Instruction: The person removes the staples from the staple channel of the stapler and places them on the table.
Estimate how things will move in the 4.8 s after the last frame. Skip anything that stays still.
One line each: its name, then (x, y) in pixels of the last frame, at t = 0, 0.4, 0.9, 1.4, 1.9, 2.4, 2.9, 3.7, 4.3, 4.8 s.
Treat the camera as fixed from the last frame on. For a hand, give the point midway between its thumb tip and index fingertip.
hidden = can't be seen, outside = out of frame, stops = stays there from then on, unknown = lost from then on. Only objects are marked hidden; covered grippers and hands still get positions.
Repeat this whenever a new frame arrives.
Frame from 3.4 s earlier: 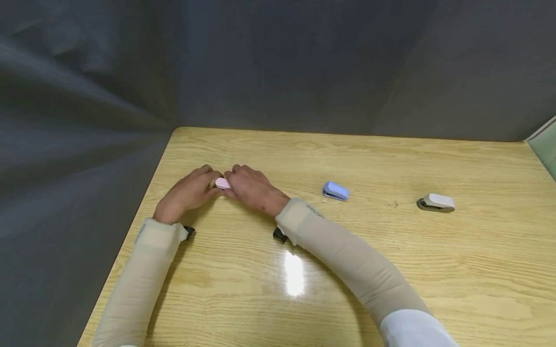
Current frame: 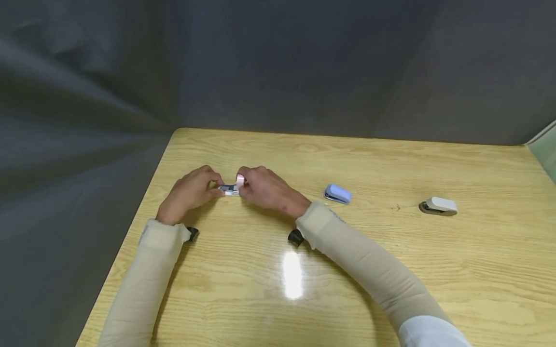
pink mini stapler: (233, 187) (233, 188) (233, 189) (229, 189) (223, 188) (220, 189) stops
right hand: (246, 186) (249, 187) (247, 184) (236, 179) (224, 184) (231, 194) (232, 193) (234, 196) (228, 192) (224, 186)

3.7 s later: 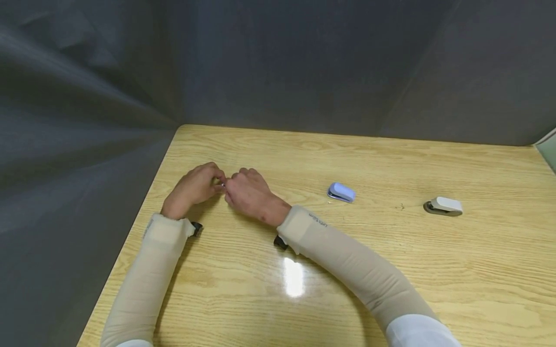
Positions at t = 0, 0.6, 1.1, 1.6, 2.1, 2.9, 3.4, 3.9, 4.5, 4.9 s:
pink mini stapler: (222, 185) (223, 186) (221, 184) (221, 185) hidden hidden hidden hidden (239, 186) (239, 186)
right hand: (238, 193) (231, 189) (227, 183) (227, 187) (230, 187) (229, 186) (235, 190) (235, 200) (253, 210) (263, 214)

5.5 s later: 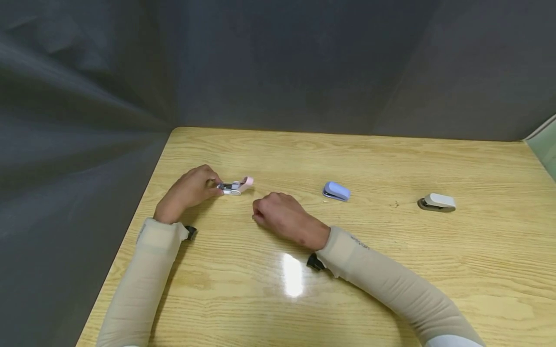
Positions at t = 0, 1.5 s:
left hand: (228, 191) (236, 179)
right hand: (265, 217) (274, 205)

